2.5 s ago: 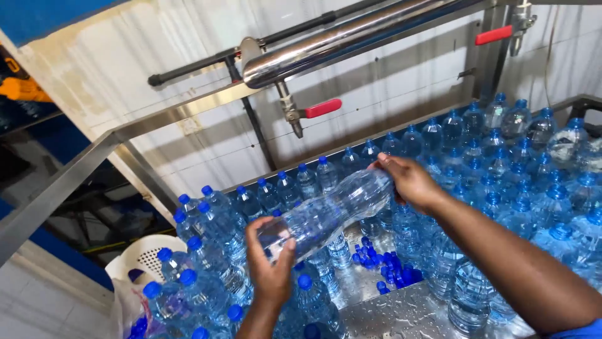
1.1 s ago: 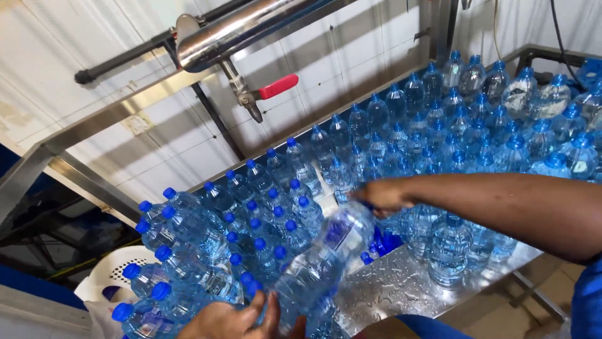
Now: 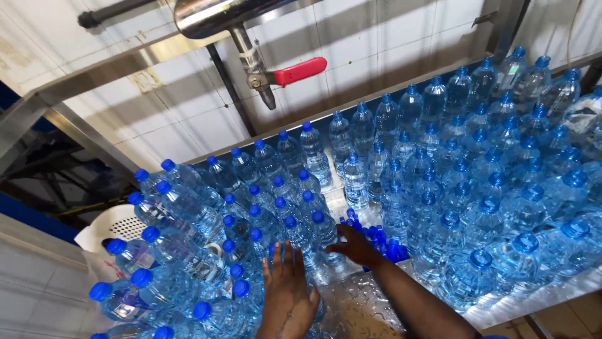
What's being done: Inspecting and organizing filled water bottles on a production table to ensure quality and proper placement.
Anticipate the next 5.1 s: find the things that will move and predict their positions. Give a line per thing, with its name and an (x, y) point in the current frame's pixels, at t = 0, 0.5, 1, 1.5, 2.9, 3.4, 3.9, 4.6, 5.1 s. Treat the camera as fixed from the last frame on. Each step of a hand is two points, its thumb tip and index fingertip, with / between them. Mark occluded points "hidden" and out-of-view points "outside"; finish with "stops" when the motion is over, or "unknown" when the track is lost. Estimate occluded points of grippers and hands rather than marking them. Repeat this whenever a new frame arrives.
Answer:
clear filled water bottle: (356, 181) (356, 181) (347, 174) (304, 159) (270, 261) (348, 255) (314, 277) hidden hidden
left hand: (317, 286)/(297, 247) (313, 289)/(296, 249) (320, 286)/(300, 246) (258, 239)/(258, 220) (198, 266)/(211, 252) (296, 299)/(288, 256) (313, 277)/(300, 232) (327, 279)/(313, 239) (319, 287)/(304, 243)
right hand: (325, 248)/(334, 224) (342, 215)/(348, 213) (348, 156)/(345, 150) (315, 114)/(320, 110) (374, 182)/(378, 200) (410, 173)/(409, 179) (304, 243)/(313, 247) (355, 268)/(361, 258) (341, 200)/(342, 200)

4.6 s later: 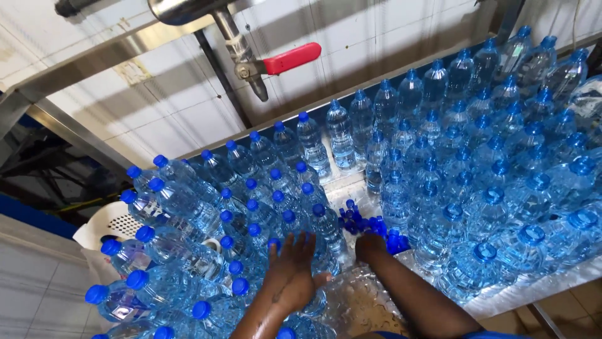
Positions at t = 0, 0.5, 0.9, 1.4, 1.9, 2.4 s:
clear filled water bottle: (340, 135) (340, 135) (337, 128) (340, 136) (327, 168) (296, 223)
left hand: (329, 274)/(313, 233) (321, 282)/(305, 237) (335, 278)/(323, 245) (310, 280)/(286, 240) (235, 212)/(270, 204) (217, 235)/(213, 200)
right hand: (357, 258)/(362, 248) (341, 191)/(342, 191) (329, 93)/(330, 89) (330, 106)/(329, 104) (383, 62)/(393, 77) (382, 110)/(358, 119)

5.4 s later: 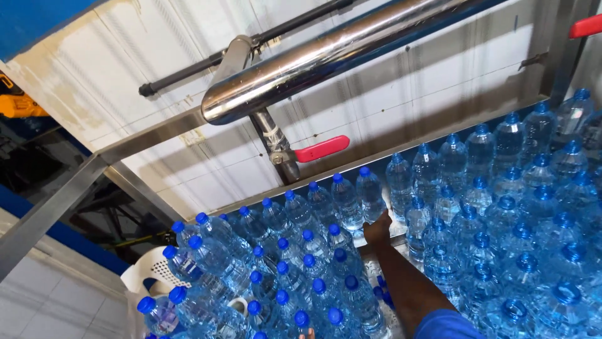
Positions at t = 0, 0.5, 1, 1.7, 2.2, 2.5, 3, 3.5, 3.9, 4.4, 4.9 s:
clear filled water bottle: hidden hidden hidden outside outside outside outside outside outside outside (379, 250)
right hand: (364, 220)/(384, 207) (370, 289)/(367, 279) (383, 296)/(394, 280) outside outside/(524, 332) outside (571, 322)/(518, 308) (582, 337)/(525, 302) outside (429, 224)/(441, 251) (358, 223)/(367, 207)

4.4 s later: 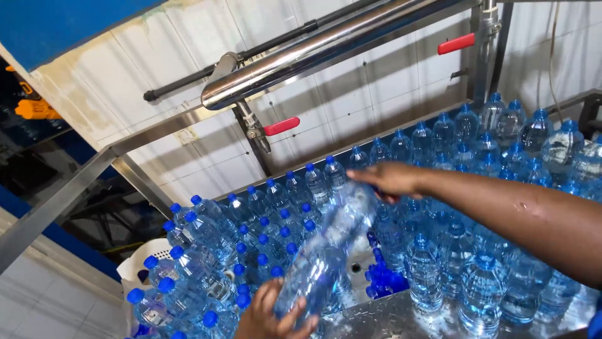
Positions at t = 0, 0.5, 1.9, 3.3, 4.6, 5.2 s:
clear filled water bottle: (326, 252) (338, 214) stops
clear filled water bottle: (423, 275) (423, 275) (423, 275) (366, 265) (372, 276) (342, 242)
left hand: (308, 315)/(304, 300) (302, 299)/(296, 274) (299, 309)/(304, 289) (308, 288)/(311, 276) outside/(336, 327) (326, 331)/(303, 278)
right hand: (351, 172)/(362, 191) (323, 197)/(330, 185) (364, 282)/(367, 260) (434, 220)/(417, 199) (385, 192)/(381, 202) (326, 230)/(331, 225)

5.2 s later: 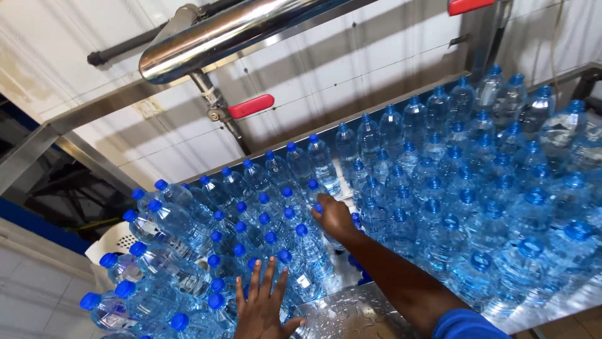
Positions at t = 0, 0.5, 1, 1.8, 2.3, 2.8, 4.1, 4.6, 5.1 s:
clear filled water bottle: (402, 235) (402, 235) (402, 235) (380, 232) (328, 258) (335, 259) (397, 301) (383, 310) (392, 295)
left hand: (309, 319)/(285, 267) (306, 312)/(270, 272) (301, 311)/(269, 269) (322, 311)/(302, 265) (242, 271)/(291, 248) (271, 279)/(302, 267) (306, 301)/(302, 290) (285, 300)/(314, 287) (334, 310)/(348, 320)
right hand: (311, 211)/(316, 205) (333, 227)/(340, 233) (355, 258)/(351, 257) (369, 207)/(372, 193) (368, 226)/(391, 227) (394, 223)/(360, 193) (502, 260)/(493, 248) (510, 316)/(468, 258) (414, 195)/(446, 226)

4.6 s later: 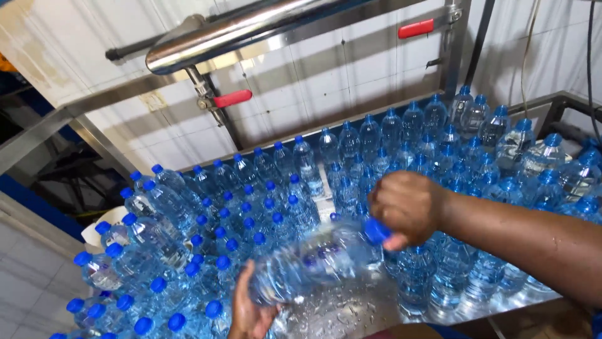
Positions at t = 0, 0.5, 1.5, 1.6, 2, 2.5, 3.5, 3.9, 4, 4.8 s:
clear filled water bottle: (315, 261) (339, 267) (318, 246) (318, 246) (319, 243) (317, 240) stops
clear filled water bottle: (414, 280) (414, 280) (414, 280) (414, 280) hidden hidden (417, 290) (425, 288) (424, 290) (329, 273)
left hand: (246, 262)/(275, 258) (293, 283)/(304, 294) (329, 278)/(330, 280) (334, 272)/(328, 273) (324, 265)/(312, 261) (328, 261)/(329, 262) (369, 244)/(378, 236) (346, 252)/(349, 254) (340, 261)/(342, 263) (273, 278)/(295, 277)
right hand: (391, 252)/(380, 219) (365, 185)/(388, 211) (298, 226)/(303, 215) (299, 224)/(303, 214) (304, 219)/(313, 213) (302, 220)/(309, 213) (362, 254)/(357, 240) (413, 259)/(414, 247) (414, 258)/(417, 258) (372, 224)/(365, 237)

